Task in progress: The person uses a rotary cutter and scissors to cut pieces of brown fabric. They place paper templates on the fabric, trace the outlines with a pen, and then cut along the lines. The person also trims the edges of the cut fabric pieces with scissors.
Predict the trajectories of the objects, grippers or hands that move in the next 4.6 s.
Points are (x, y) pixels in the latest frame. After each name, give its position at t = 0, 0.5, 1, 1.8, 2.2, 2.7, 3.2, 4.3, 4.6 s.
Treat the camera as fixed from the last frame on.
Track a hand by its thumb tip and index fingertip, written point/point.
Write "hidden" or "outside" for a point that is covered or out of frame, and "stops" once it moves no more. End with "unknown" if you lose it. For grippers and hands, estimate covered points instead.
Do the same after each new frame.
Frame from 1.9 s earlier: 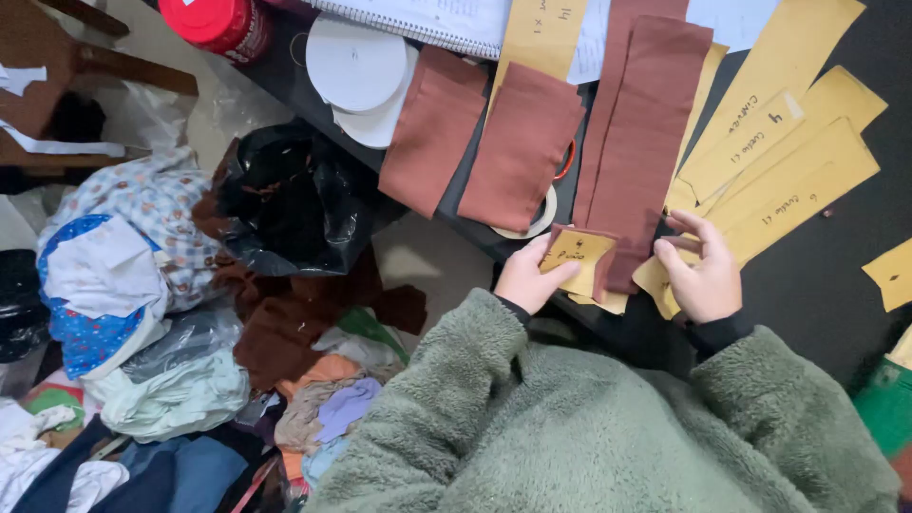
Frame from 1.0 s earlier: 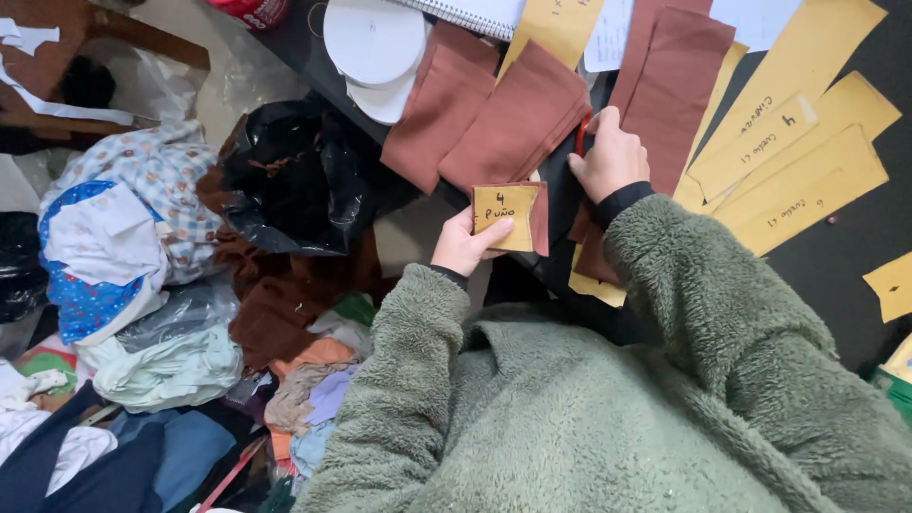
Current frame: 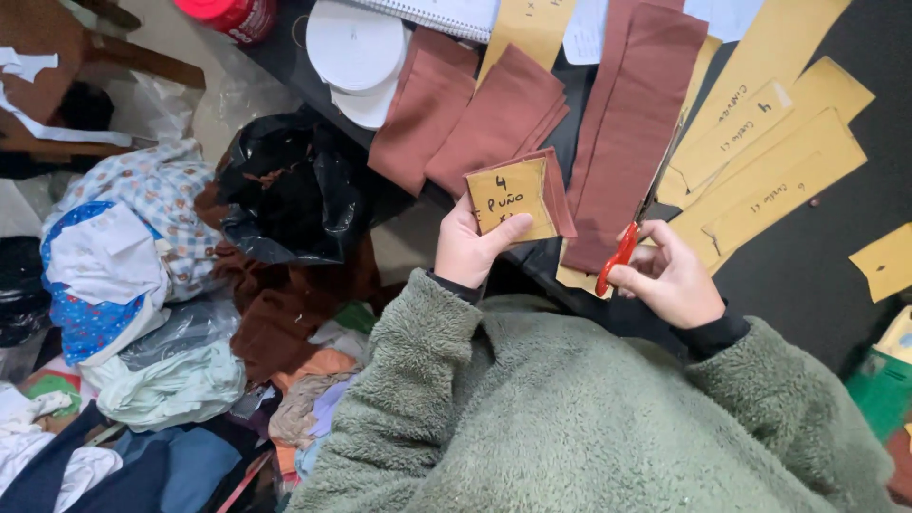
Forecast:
red-handled scissors: (634, 228) (644, 270) (632, 282) (628, 261) (631, 262) (645, 259) (651, 264) (710, 292) (749, 297)
'4 puño' template with folded brown fabric: (517, 200) (557, 184) (559, 179) (569, 182) (570, 184) (590, 196) (603, 206) (668, 264) (674, 265)
left hand: (521, 214)/(514, 185) (571, 213)/(560, 181) (579, 207)/(571, 178) (588, 213)/(582, 179) (590, 216)/(585, 182) (609, 228)/(605, 194) (619, 235)/(618, 200) (676, 293)/(688, 250) (682, 299)/(691, 258)
right hand: (613, 269)/(620, 244) (620, 320)/(616, 292) (632, 344)/(606, 290) (597, 327)/(613, 273) (598, 316)/(621, 272) (613, 324)/(622, 266) (615, 323)/(627, 271) (667, 343)/(685, 304) (690, 324)/(715, 296)

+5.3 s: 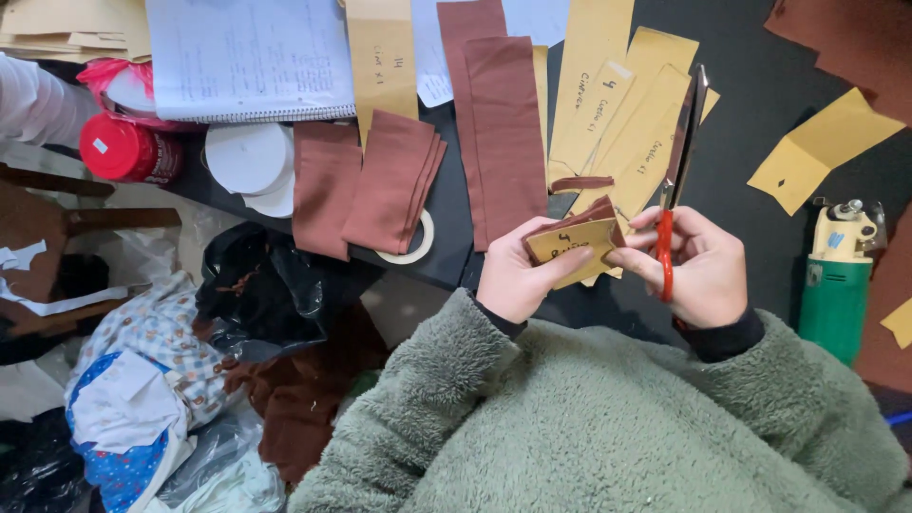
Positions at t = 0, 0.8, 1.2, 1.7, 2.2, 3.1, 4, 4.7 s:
red-handled scissors: (668, 204) (611, 303) (607, 299) (592, 288) (613, 277) (628, 282) (650, 239) (698, 223)
'4 puño' template with folded brown fabric: (574, 242) (508, 184) (504, 179) (517, 198) (551, 218) (574, 245) (594, 215) outside
left hand: (582, 251)/(580, 228) (504, 197)/(505, 169) (498, 195)/(500, 164) (517, 213)/(515, 181) (545, 234)/(541, 210) (568, 257)/(573, 225) (593, 216)/(609, 185) outside
right hand: (619, 255)/(635, 224) (653, 346)/(603, 352) (653, 344)/(600, 348) (655, 339)/(559, 316) (683, 332)/(569, 305) (655, 320)/(597, 313) (685, 278)/(611, 266) (709, 255)/(648, 244)

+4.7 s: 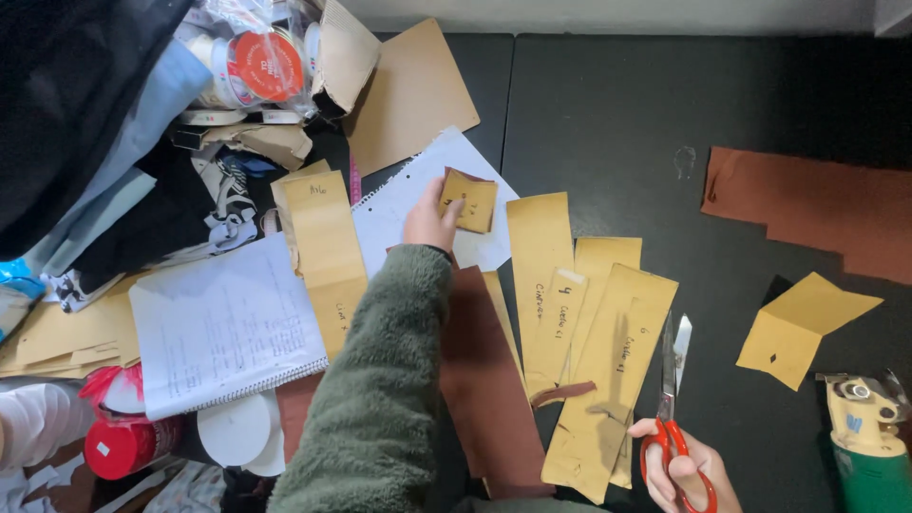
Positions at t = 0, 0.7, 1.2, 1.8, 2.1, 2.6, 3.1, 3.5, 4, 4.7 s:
red-handled scissors: (667, 410) (755, 475) outside outside stops
'4 puño' template with folded brown fabric: (469, 201) (469, 238) stops
large brown fabric sheet: (855, 221) (855, 221) (855, 221) (855, 221) (855, 221) (855, 221) (855, 221) (855, 221) outside outside
tiny brown fabric scrap: (712, 190) (712, 190) (712, 190) (712, 190) (684, 233) outside hidden hidden hidden hidden
left hand: (460, 203)/(449, 179) outside/(615, 512) outside (756, 258)/(730, 216) (740, 297)/(707, 261) outside outside (650, 394)/(645, 380) (778, 254)/(733, 231) (894, 287)/outside
right hand: (690, 450)/(634, 432) (721, 506)/(727, 477) outside outside outside outside outside outside (876, 288)/(866, 262) (876, 300)/(876, 295)

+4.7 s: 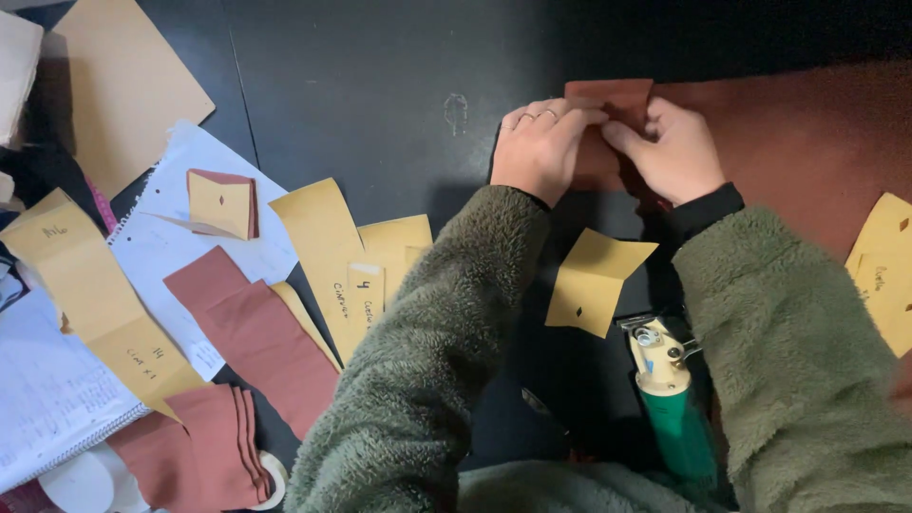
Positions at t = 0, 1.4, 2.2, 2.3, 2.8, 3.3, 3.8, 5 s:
green electric rotary cutter: (673, 406) (673, 406) (673, 406) (673, 406) (673, 406) (643, 369) (652, 363) (603, 264)
folded '6 puño' paper template: (596, 281) (568, 296) (579, 152) (579, 145) (576, 133) (565, 142) stops
large brown fabric sheet: (798, 164) (701, 217) stops
left hand: (578, 128)/(597, 114) (547, 275)/(536, 277) (555, 152)/(544, 123) (554, 135)/(541, 101) (552, 154)/(569, 109) (560, 164)/(563, 120) (560, 166)/(563, 124) (570, 171)/(560, 121)
right hand: (608, 137)/(614, 130) (595, 316)/(592, 310) (607, 141)/(621, 127) (608, 129)/(620, 119) (611, 153)/(627, 129) (639, 418)/(685, 385) (653, 382)/(642, 355) (611, 252)/(608, 253)

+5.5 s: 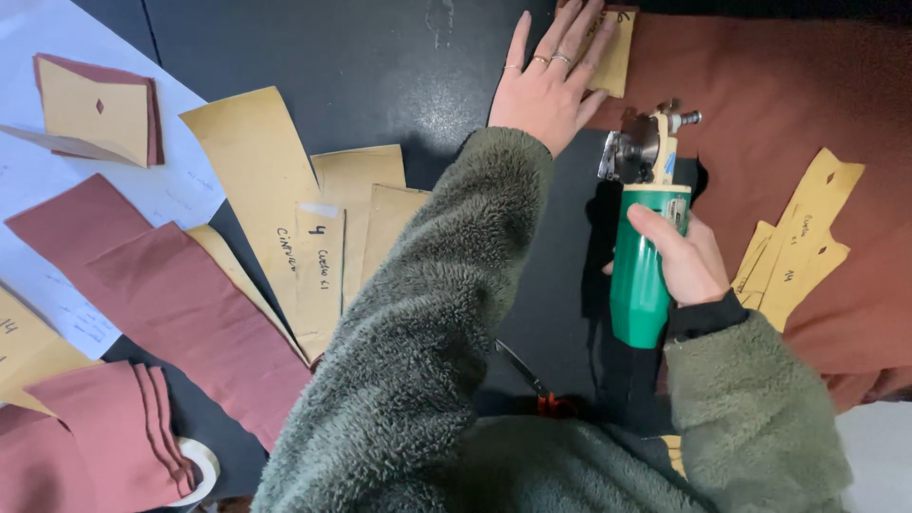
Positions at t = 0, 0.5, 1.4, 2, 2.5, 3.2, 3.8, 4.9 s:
green electric rotary cutter: (648, 225) (661, 194) (680, 104) (723, 120) (694, 355) (655, 441) (585, 443) (584, 418)
folded '6 puño' paper template: (604, 54) (604, 51) (605, 46) (601, 39) (605, 75) (553, 333) (511, 340) (513, 340)
small folded brown fabric piece: hidden hidden (607, 93) (596, 82) (586, 96) (571, 305) (534, 311) (533, 315)
left hand: (600, 91)/(608, 16) (603, 87)/(610, 14) (601, 87)/(612, 12) (587, 18)/outside (586, 43)/(585, 25) (536, 319)/(526, 278) (529, 336)/(525, 321) (528, 335)/(526, 325)
right hand: (639, 209)/(630, 206) (652, 178)/(640, 183) (668, 85)/(658, 98) (693, 132)/(697, 105) (671, 354)/(675, 323) (636, 424)/(631, 396) (572, 420)/(575, 393) (572, 397)/(574, 375)

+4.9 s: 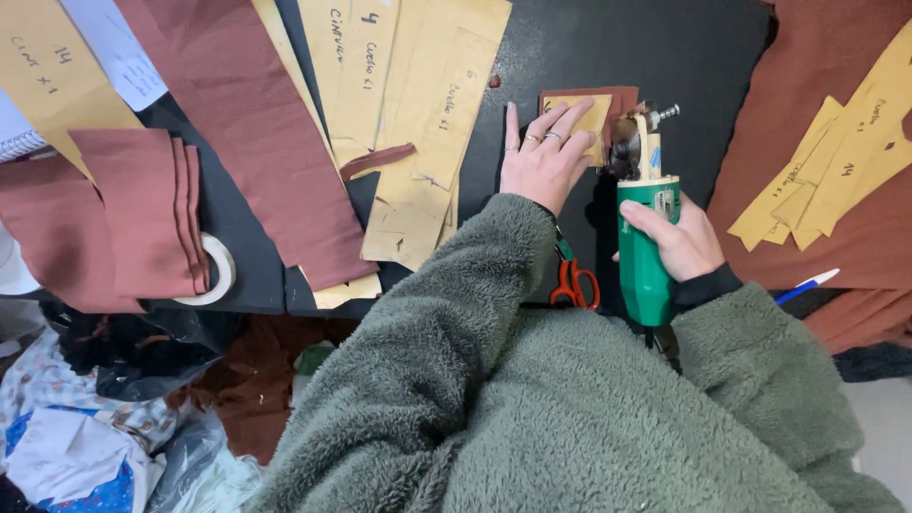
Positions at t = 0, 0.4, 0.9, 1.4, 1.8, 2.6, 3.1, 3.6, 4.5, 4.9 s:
red-handled scissors: (569, 262) (569, 262) (569, 262) (569, 262) (569, 262) (569, 262) (569, 262) (569, 262) (577, 241) (597, 251)
green electric rotary cutter: (647, 214) (646, 193) (645, 196) (652, 181) (652, 165) (840, 205) (773, 203) (751, 322) stops
folded '6 puño' paper template: (579, 128) (577, 129) (578, 133) (578, 132) (578, 132) (597, 124) (580, 137) (580, 137) (580, 137) (604, 168)
small folded brown fabric piece: (598, 121) (594, 120) (589, 122) (583, 123) (583, 123) (604, 105) (587, 96) (587, 96) (587, 96) (616, 119)
short brown fabric offcut strip: hidden hidden hidden hidden hidden (663, 103) (698, 113) (339, 297) hidden hidden
left hand: (583, 158)/(585, 140) (585, 160)/(582, 145) (582, 163)/(580, 146) (582, 163)/(577, 148) (583, 162)/(580, 146) (599, 137)/(598, 125) (680, 138)/(665, 125) (354, 300)/(344, 304) (503, 229)/(497, 220) (562, 170)/(587, 137)
right hand: (630, 207)/(631, 198) (632, 188)/(632, 180) (635, 194)/(634, 185) (634, 178)/(635, 167) (637, 165)/(635, 154) (740, 190)/(740, 169) (690, 217)/(759, 203) (655, 175)/(664, 160) (576, 286)/(599, 256) (603, 297)/(618, 262)

